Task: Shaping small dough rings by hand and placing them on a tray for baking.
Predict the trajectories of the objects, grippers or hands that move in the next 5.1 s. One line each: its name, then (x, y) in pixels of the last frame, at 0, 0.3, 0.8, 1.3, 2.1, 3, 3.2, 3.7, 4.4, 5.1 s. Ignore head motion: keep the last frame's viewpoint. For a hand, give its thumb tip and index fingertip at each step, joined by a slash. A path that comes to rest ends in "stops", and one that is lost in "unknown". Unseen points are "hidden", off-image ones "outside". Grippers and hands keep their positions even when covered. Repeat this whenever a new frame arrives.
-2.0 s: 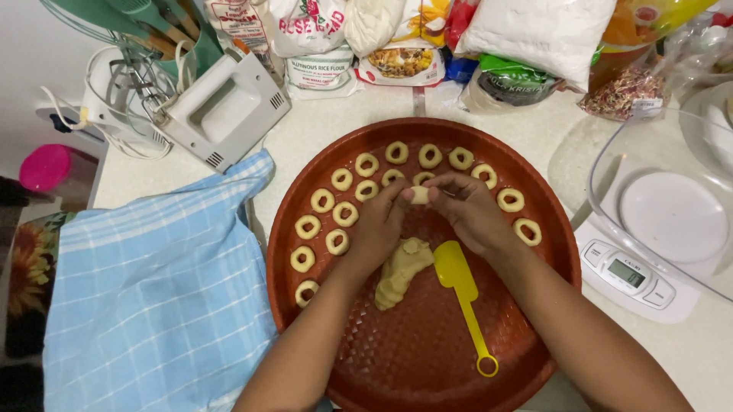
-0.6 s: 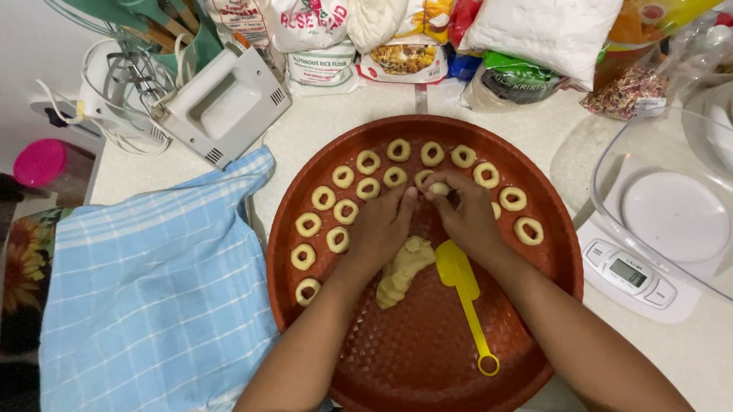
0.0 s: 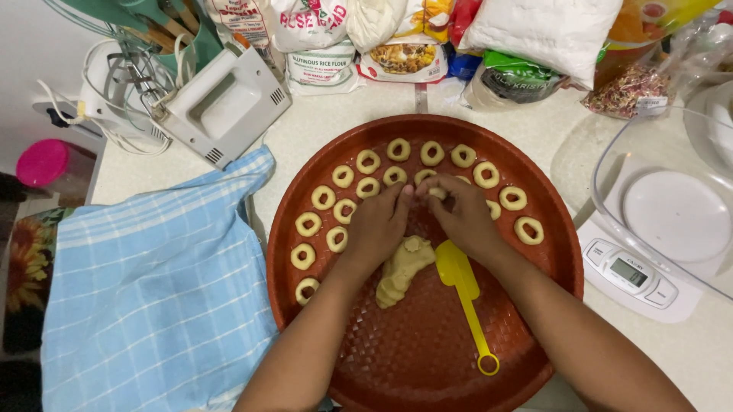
small dough piece shaped into a ring: (436, 192) (438, 192) (442, 192) (426, 197) hidden hidden (418, 197) (432, 181) (423, 194) (423, 193)
left hand: (410, 188)/(412, 204) (411, 186)/(412, 203) (406, 187)/(408, 207) (427, 191)/(424, 204) (417, 195)/(429, 186) (411, 184)/(423, 200) (404, 184)/(409, 225) (401, 178)/(403, 217) (407, 181)/(418, 210) (416, 185)/(428, 203)
right hand: (427, 197)/(415, 188) (424, 188)/(406, 179) (431, 193)/(423, 185) (417, 206)/(417, 184) (427, 192)/(419, 188) (404, 209)/(408, 180) (414, 201)/(408, 185) (422, 187)/(422, 168) (408, 204)/(416, 175) (410, 202)/(413, 182)

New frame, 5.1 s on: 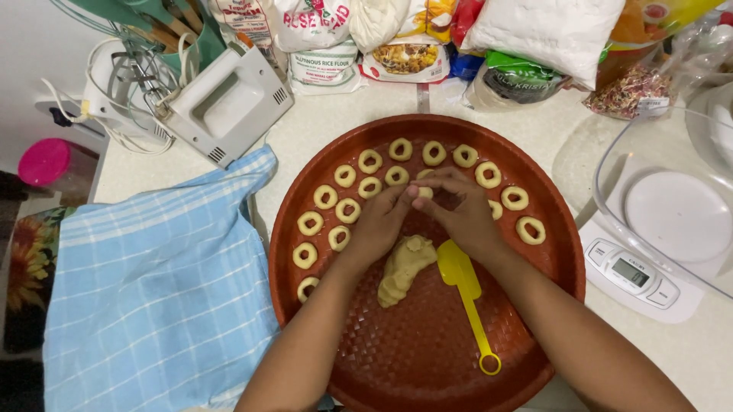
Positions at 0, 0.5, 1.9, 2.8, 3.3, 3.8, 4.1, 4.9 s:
left hand: (418, 184)/(429, 202) (405, 183)/(419, 202) (410, 184)/(420, 189) (406, 181)/(415, 190) (423, 188)/(422, 191) (427, 194)/(424, 194) (429, 188)/(425, 190) (423, 189)/(421, 185)
right hand: (412, 202)/(415, 182) (413, 201)/(410, 177) (432, 174)/(425, 169) (414, 197)/(416, 179) (420, 200)/(415, 182) (420, 199)/(412, 179) (421, 195)/(414, 173) (419, 192)/(414, 170)

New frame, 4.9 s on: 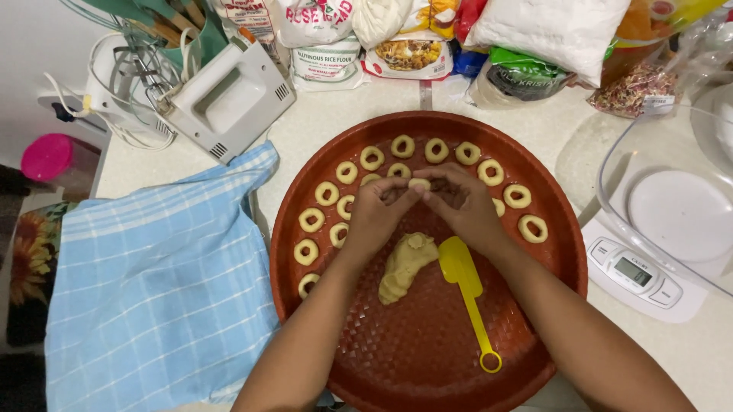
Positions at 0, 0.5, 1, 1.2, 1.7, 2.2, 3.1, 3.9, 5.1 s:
small dough piece shaped into a ring: (419, 184) (420, 184) (418, 191) (414, 187) (417, 188) (418, 190) (425, 186) (427, 194) (429, 206)
left hand: (425, 188)/(424, 184) (423, 189)/(420, 185) (428, 191)/(434, 191) (420, 185)/(429, 189) (425, 189)/(429, 187) (421, 185)/(424, 184) (427, 190)/(428, 187) (420, 184)/(429, 191) (430, 185)/(424, 205)
right hand: (421, 192)/(416, 170) (422, 192)/(416, 171) (424, 189)/(420, 166) (426, 185)/(420, 168) (418, 190)/(411, 185) (419, 191)/(409, 199) (440, 177)/(428, 183) (428, 181)/(417, 179) (437, 178)/(421, 200)

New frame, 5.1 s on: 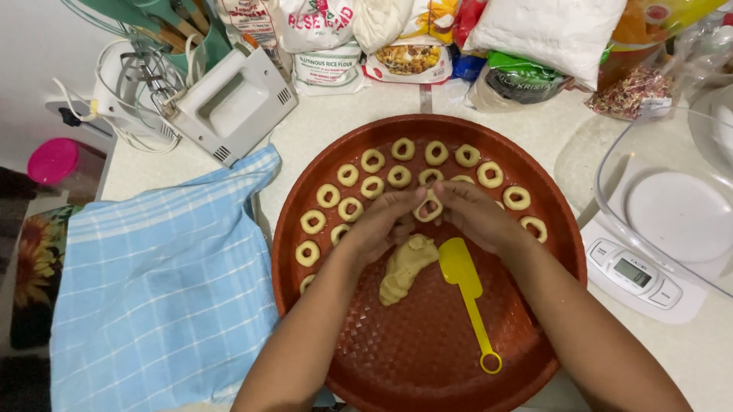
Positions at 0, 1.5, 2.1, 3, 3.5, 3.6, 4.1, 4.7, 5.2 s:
small dough piece shaped into a ring: (428, 207) (428, 202) (426, 181) (421, 193) (429, 185) (428, 187) (426, 196) stops
left hand: (429, 186)/(423, 206) (416, 186)/(424, 202) (417, 186)/(427, 185) (416, 182)/(426, 191) (427, 186)/(438, 189) (427, 184)/(440, 188) (417, 182)/(421, 202) (413, 184)/(421, 198) (410, 184)/(419, 201)
right hand: (435, 180)/(420, 201) (440, 195)/(430, 204) (432, 181)/(429, 162) (428, 187)/(421, 174) (440, 176)/(429, 170) (439, 179)/(428, 170) (430, 183)/(420, 176) (434, 190)/(424, 193) (440, 191)/(427, 205)

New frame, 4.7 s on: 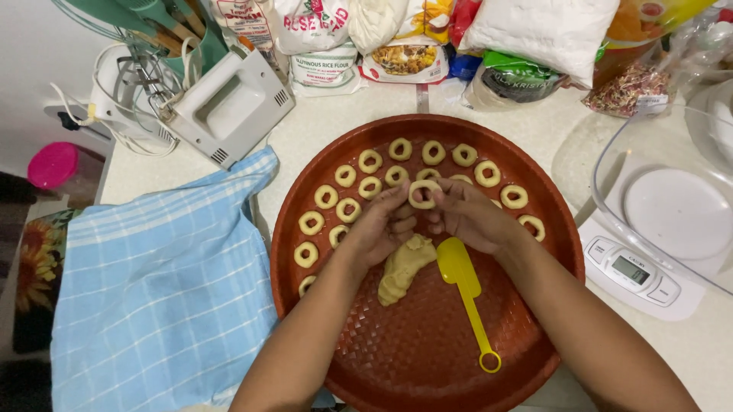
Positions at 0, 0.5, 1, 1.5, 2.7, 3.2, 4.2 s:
small dough piece shaped into a ring: (425, 195) (422, 197) (423, 201) (425, 185) (415, 195) (416, 198) (333, 285)
left hand: (410, 184)/(418, 199) (406, 184)/(416, 201) (411, 187)/(421, 204) (411, 184)/(417, 201) (405, 177)/(417, 197) (396, 168)/(412, 180) (318, 309)/(313, 294)
right hand: (430, 191)/(421, 193) (436, 192)/(423, 205) (436, 185)/(425, 200) (433, 181)/(426, 180) (422, 188)/(414, 176) (421, 188)/(412, 178) (340, 271)/(341, 270)

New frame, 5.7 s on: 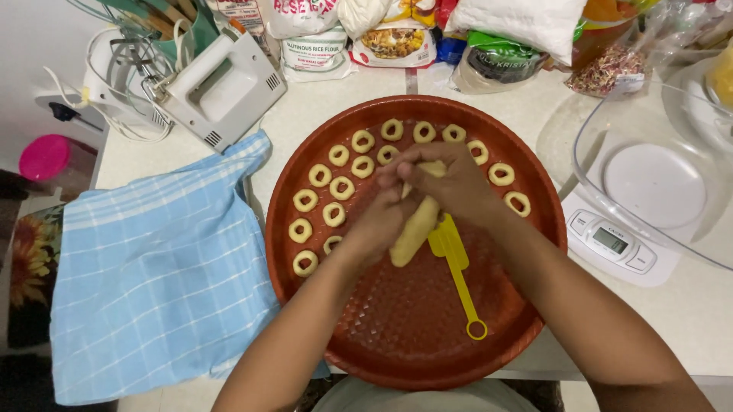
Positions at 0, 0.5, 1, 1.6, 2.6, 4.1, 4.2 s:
large lump of dough: (419, 220) (429, 207) (429, 225) (421, 197) (425, 208) (407, 205) (406, 202)
yellow plastic spatula: (456, 270) (456, 270) (456, 270) (456, 270) (445, 198) (419, 265) (419, 265)
left hand: (431, 192)/(444, 204) (452, 207)/(437, 215) (430, 190)/(456, 225) (440, 196)/(420, 166) (418, 219)/(420, 209) (413, 211)/(405, 201) (412, 209)/(402, 197)
right hand: (392, 168)/(382, 171) (444, 121)/(429, 174) (442, 152)/(431, 168) (465, 122)/(421, 161) (441, 196)/(447, 178) (426, 206)/(415, 195) (452, 203)/(444, 196)

